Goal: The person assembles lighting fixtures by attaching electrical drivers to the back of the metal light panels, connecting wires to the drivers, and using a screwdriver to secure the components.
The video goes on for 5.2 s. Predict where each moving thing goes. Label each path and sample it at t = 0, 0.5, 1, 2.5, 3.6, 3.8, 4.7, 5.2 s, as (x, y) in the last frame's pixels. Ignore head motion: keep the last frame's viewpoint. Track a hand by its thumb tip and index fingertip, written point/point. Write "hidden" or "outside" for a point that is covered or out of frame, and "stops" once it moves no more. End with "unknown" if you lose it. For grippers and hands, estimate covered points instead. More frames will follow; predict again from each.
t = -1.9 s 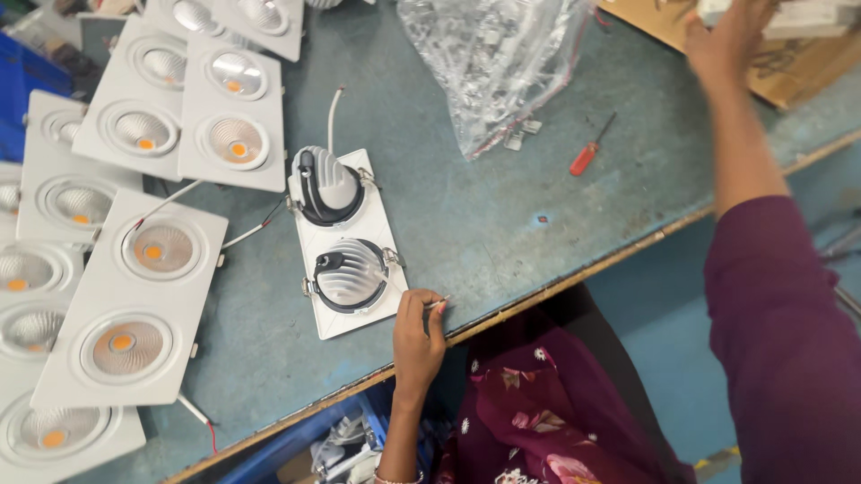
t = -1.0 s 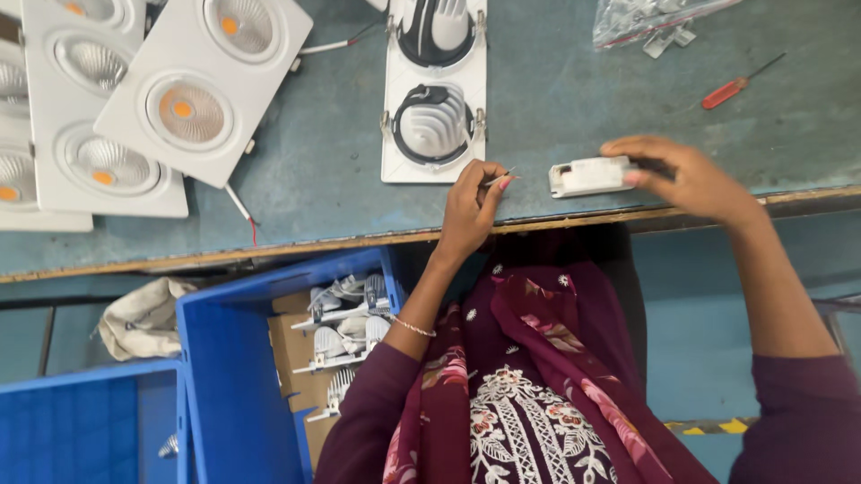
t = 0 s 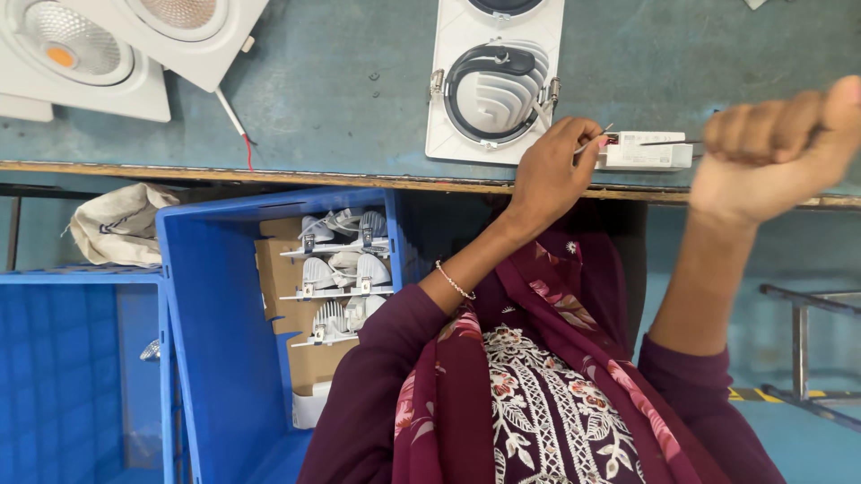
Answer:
red-handled screwdriver: (720, 140) (680, 136) (673, 130) (684, 137) (661, 125) (659, 121) (667, 120) (670, 122)
left hand: (601, 142)/(595, 138) (599, 141)/(591, 140) (601, 141)/(592, 140) (607, 143)/(599, 135) (600, 141)/(598, 131) (598, 137)/(599, 126) (578, 145)/(598, 136) (589, 145)/(591, 128)
right hand: (856, 101)/(786, 160) (767, 92)/(724, 159) (742, 88)/(710, 159) (760, 100)/(723, 163) (707, 68)/(695, 133) (711, 59)/(694, 125) (722, 58)/(703, 124) (722, 62)/(701, 127)

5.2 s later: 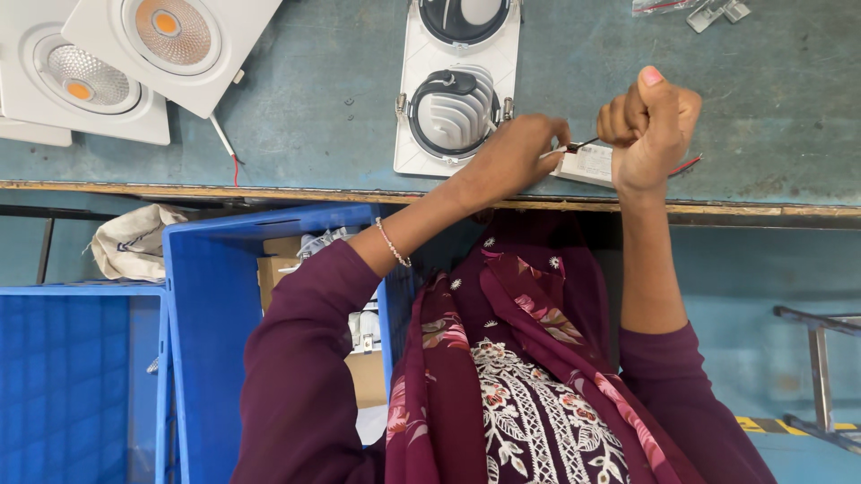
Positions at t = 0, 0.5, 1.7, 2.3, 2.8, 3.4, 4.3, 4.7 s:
red-handled screwdriver: (620, 130) (623, 130) (624, 136) (621, 139) (759, 109) (791, 78) stops
small gray plastic terminal cover: (736, 11) (736, 11) (736, 11) (736, 11) (736, 11) (736, 11) (695, 99) (644, 124)
left hand: (558, 156)/(559, 141) (560, 133)/(548, 130) (574, 141)/(558, 142) (578, 138)/(569, 130) (572, 147)/(576, 139) (553, 160)/(553, 161) (560, 159)/(557, 158) (560, 157)/(556, 156)
right hand: (657, 75)/(650, 135) (657, 76)/(650, 135) (653, 81)/(647, 139) (651, 79)/(647, 136) (858, 77)/(814, 95) (813, 49)/(821, 35) (680, 99)/(672, 86) (621, 140)/(637, 111)

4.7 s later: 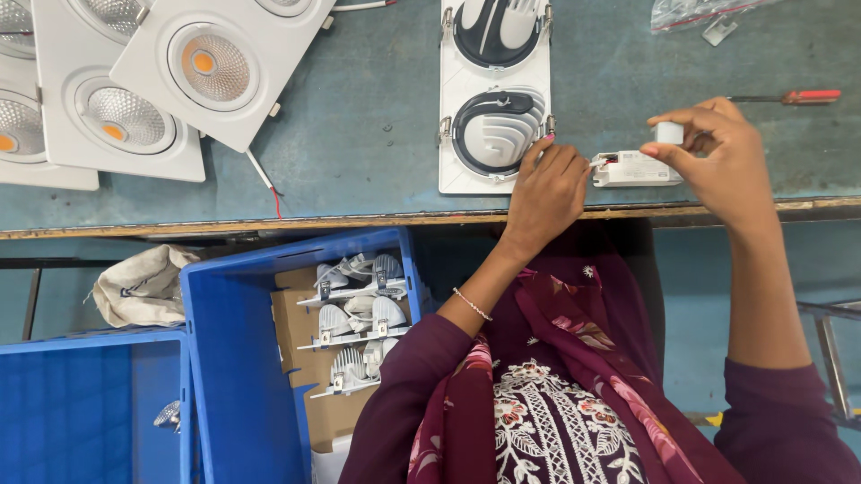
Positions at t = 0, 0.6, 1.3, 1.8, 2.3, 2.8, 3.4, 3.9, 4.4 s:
small gray plastic terminal cover: (669, 133) (616, 151) (615, 151) (612, 156) (609, 156) (611, 167) stops
left hand: (586, 169)/(582, 168) (587, 168)/(582, 166) (589, 161)/(583, 162) (590, 164)/(585, 160) (613, 171)/(596, 143) (601, 177)/(598, 157) (603, 179)/(604, 160) (607, 169)/(608, 151) (608, 176)/(602, 156)
right hand: (644, 150)/(656, 124) (609, 170)/(606, 142) (610, 167)/(607, 136) (606, 166)/(613, 144) (612, 179)/(618, 155) (610, 183)/(618, 160) (606, 183)/(623, 161) (619, 175)/(623, 157) (625, 177)/(630, 164)

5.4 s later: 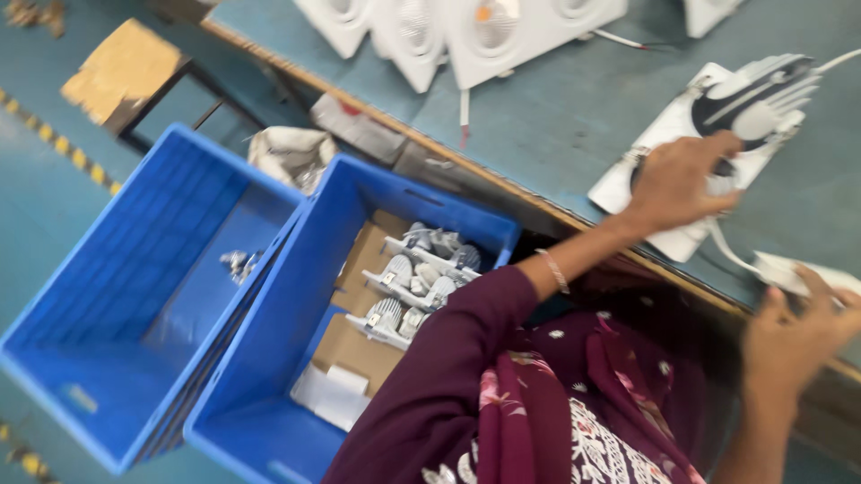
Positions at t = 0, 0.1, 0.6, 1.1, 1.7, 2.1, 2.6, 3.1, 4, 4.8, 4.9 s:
white twin-spotlight fixture: (700, 159) (696, 163) (711, 187) (722, 178) (703, 182) (695, 179) stops
white LED driver box: (807, 278) (785, 257) (705, 168) (709, 170) (716, 166) stops
small gray plastic terminal cover: (772, 269) (746, 257) (707, 193) (712, 198) (719, 191) stops
left hand: (736, 194)/(734, 151) (712, 199)/(718, 158) (672, 206)/(700, 157) (689, 216)/(711, 168) (722, 246)/(790, 211) (746, 239)/(789, 204) (797, 264)/(846, 251) (815, 261)/(826, 259) (799, 275)/(804, 266) (798, 258)/(796, 258) (791, 252)/(791, 253)
right hand: (778, 300)/(792, 283) (757, 278)/(769, 269) (700, 191)/(709, 173) (721, 201)/(721, 174) (841, 248)/outside outside (819, 260)/(817, 264) (825, 268)/(824, 274) (818, 276)/(825, 279) (820, 269)/(821, 272) (815, 265)/(814, 269)

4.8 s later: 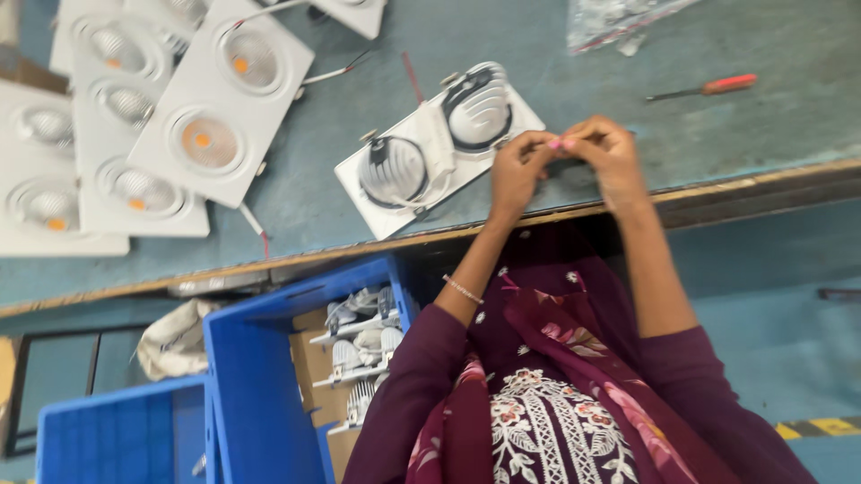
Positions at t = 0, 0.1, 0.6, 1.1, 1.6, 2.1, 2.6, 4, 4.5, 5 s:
white LED driver box: hidden hidden hidden hidden (630, 150) (588, 172) stops
red-handled screwdriver: (704, 89) (704, 89) (704, 89) (704, 89) (704, 89) (699, 88) (723, 69) (605, 141) stops
left hand: (554, 142)/(557, 140) (547, 142)/(551, 139) (551, 150)/(551, 150) (552, 156)/(550, 158) (549, 151)/(549, 151) (550, 153)/(551, 153) (560, 161)/(557, 158) stops
right hand: (568, 142)/(571, 143) (563, 142)/(566, 144) (809, 42)/(802, 48) (809, 51)/(819, 35) (638, 164)/(621, 137) (753, 100)/(746, 85) (729, 88)/(737, 77) (646, 89)/(640, 148) (634, 94)/(638, 148) (637, 98)/(637, 150)

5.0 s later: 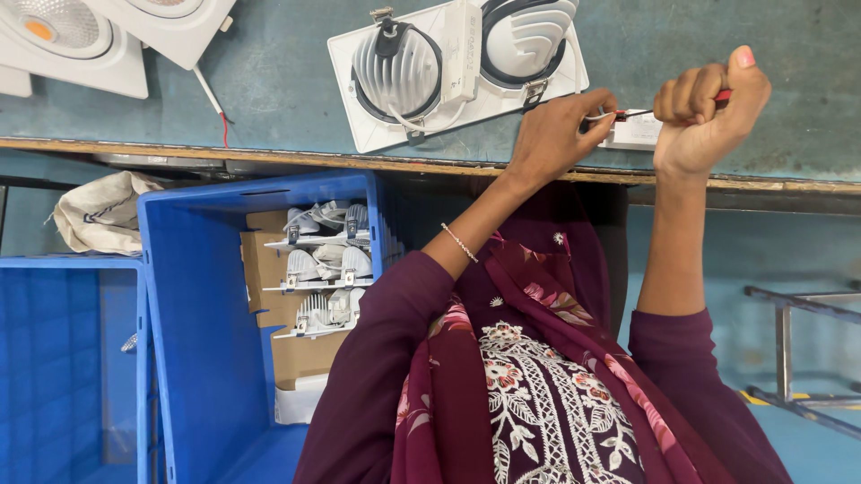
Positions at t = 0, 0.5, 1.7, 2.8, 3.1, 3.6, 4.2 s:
red-handled screwdriver: (677, 105) (681, 111) (695, 112) (656, 147) stops
left hand: (614, 118)/(610, 107) (612, 120)/(604, 111) (645, 126)/(645, 117) (588, 169)/(601, 146) (584, 167)/(593, 157) (577, 159)/(593, 146) (585, 165)/(602, 146)
right hand: (754, 57)/(715, 125) (770, 65)/(721, 131) (732, 64)/(702, 125) (713, 114)/(693, 165) (718, 120)/(694, 174) (720, 123)/(690, 179) (709, 122)/(690, 161)

